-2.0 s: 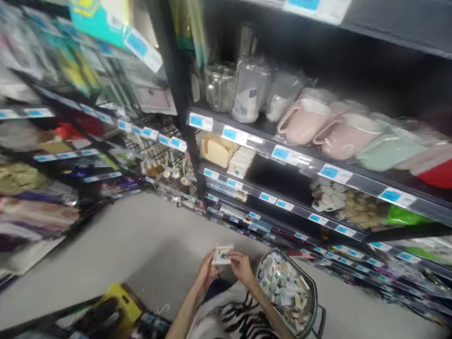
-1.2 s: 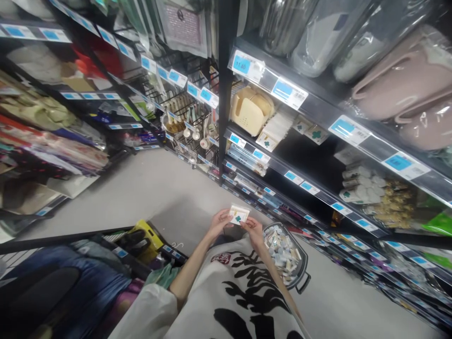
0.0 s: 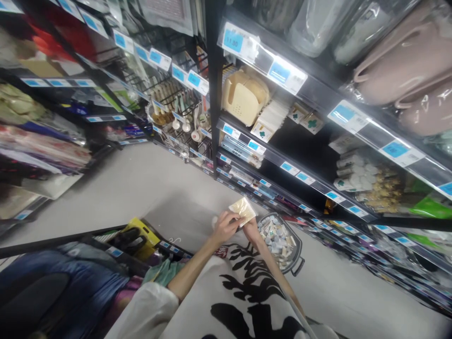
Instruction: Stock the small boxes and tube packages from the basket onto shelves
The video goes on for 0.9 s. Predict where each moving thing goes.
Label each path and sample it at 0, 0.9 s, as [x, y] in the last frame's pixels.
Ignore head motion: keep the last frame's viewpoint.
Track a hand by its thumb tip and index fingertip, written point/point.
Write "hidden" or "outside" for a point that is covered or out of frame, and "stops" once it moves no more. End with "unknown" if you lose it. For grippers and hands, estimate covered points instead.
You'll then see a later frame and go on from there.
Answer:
small white box with green clover logo: [242, 211] [234, 207]
left hand: [239, 222]/[245, 221] [223, 207]/[228, 210]

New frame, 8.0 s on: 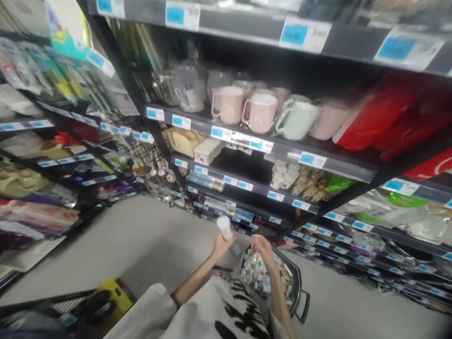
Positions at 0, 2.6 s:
light blue tube package of plastic bags: [227, 234] [241, 250]
left hand: [236, 239]/[234, 232] [213, 238]/[219, 241]
right hand: [253, 243]/[251, 241] [269, 246]/[263, 250]

